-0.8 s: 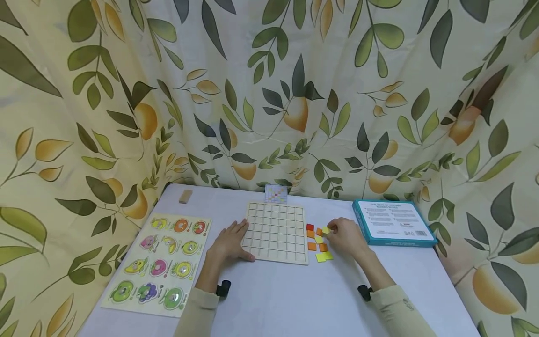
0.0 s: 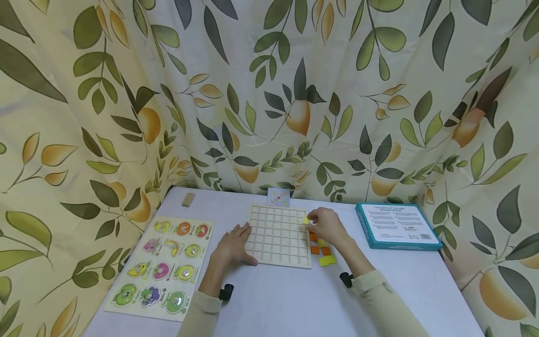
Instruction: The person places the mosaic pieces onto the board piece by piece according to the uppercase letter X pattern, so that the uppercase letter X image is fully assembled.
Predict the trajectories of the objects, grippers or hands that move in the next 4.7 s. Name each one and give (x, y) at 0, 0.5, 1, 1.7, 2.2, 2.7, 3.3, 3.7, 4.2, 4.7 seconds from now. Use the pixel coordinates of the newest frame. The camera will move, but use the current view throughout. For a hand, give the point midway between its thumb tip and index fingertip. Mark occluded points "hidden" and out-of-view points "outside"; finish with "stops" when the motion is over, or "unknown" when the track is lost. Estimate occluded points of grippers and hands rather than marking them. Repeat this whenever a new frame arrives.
yellow square mosaic tile: (306, 220) (293, 216) (280, 214) (267, 214) (263, 215) stops
right hand: (317, 222) (305, 218) (293, 216) (278, 215) (275, 215) (273, 216) (289, 213) (309, 214) (323, 226) (332, 238)

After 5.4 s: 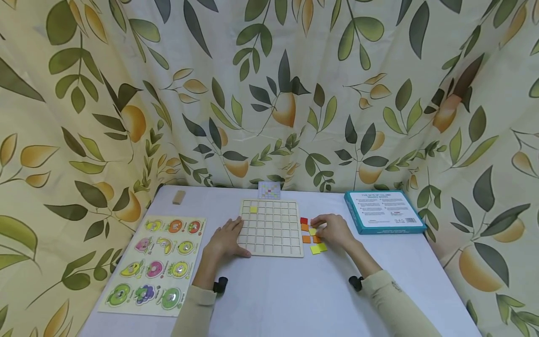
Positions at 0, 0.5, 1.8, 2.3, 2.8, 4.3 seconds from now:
yellow square mosaic tile: (313, 231) (313, 230) (289, 217) (277, 215) (270, 214) (261, 218)
right hand: (323, 228) (322, 228) (299, 214) (288, 213) (280, 212) (277, 214)

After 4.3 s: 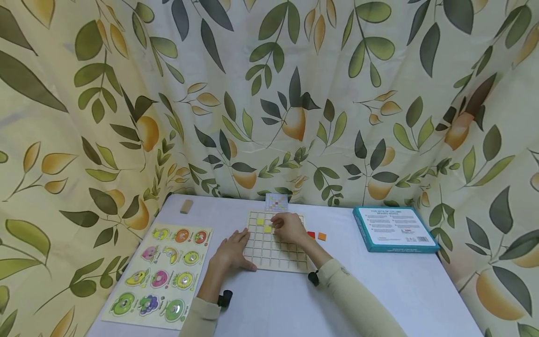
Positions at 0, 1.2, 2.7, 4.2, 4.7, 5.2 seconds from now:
red square mosaic tile: (311, 234) (311, 234) (305, 230) (275, 237) stops
right hand: (283, 226) (324, 233) (318, 224) (287, 230) (288, 231) (306, 231)

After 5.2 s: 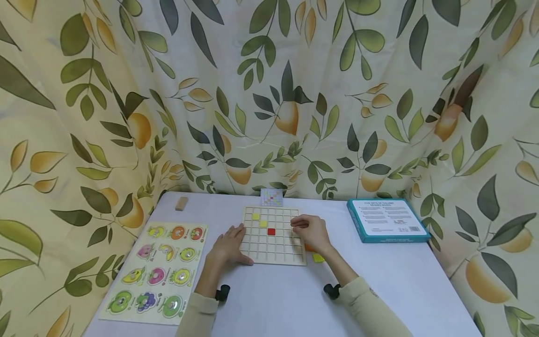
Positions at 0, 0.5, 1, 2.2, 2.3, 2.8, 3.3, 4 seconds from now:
yellow square mosaic tile: hidden hidden hidden (318, 246) (318, 245) (310, 239) (296, 234) (280, 238)
right hand: (301, 225) (316, 233) (330, 247) (331, 241) (330, 239) (323, 232) (308, 227) (292, 230)

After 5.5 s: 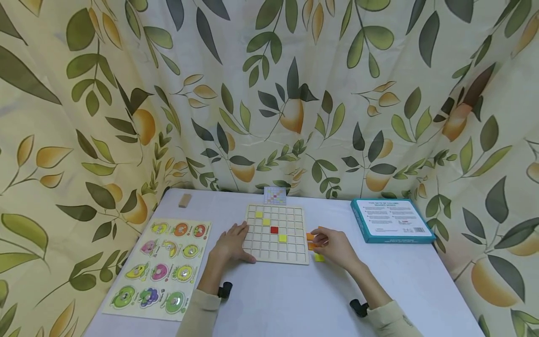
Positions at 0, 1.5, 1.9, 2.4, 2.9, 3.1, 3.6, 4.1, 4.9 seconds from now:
yellow square mosaic tile: (319, 257) (313, 250) (306, 248) (297, 245) (290, 247) stops
right hand: (322, 243) (325, 245) (318, 241) (307, 240) (301, 242) (301, 242) (304, 241) (314, 236) (322, 243)

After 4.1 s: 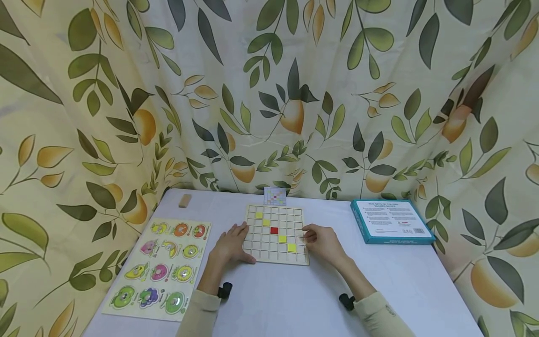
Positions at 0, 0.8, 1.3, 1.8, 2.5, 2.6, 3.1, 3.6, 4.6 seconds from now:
orange square mosaic tile: hidden (312, 246) (312, 245) (307, 237) (299, 222) (297, 219) (291, 218) stops
right hand: (314, 237) (322, 243) (321, 241) (317, 232) (307, 218) (306, 216) (302, 214) (299, 214) (318, 223)

